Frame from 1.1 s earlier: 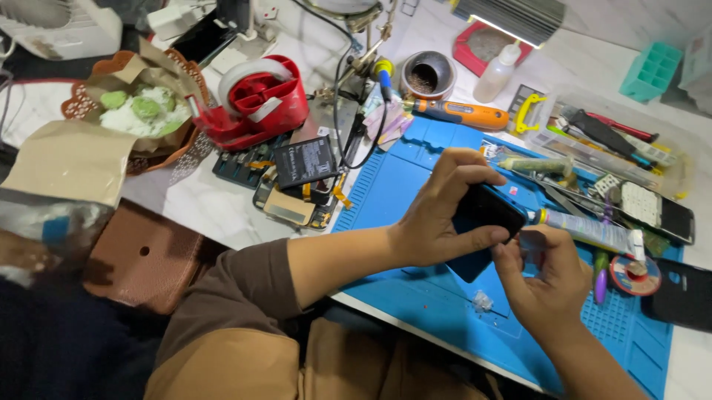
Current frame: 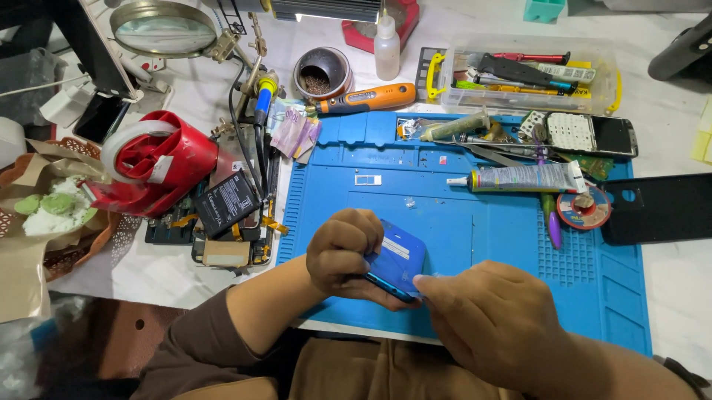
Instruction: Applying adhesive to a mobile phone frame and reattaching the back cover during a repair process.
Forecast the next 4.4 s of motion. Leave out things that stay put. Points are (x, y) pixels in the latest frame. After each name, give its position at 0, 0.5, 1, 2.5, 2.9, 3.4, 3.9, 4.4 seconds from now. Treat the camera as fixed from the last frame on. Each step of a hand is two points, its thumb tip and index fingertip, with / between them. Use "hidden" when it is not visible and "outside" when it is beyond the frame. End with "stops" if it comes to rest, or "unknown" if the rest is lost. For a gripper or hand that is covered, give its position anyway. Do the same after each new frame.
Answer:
blue smartphone: (390, 261) (392, 260) (397, 263) (415, 284) (413, 262) (396, 217) (395, 215) (397, 223)
thin metal pry tool: hidden (425, 296) (428, 307) hidden (487, 269) (454, 245) (455, 238) (449, 238)
left hand: (404, 309)/(361, 270) (394, 298)/(363, 272) (402, 308)/(372, 282) (389, 334)/(456, 253) (420, 322)/(442, 221) (442, 259)/(416, 178) (442, 248)/(416, 173) (439, 259)/(424, 186)
right hand: (433, 304)/(420, 283) (439, 308)/(430, 289) (445, 314)/(437, 301) (473, 266)/(459, 272) (488, 280)/(473, 255) (472, 253)/(467, 239) (472, 245)/(470, 233) (452, 247)/(456, 239)

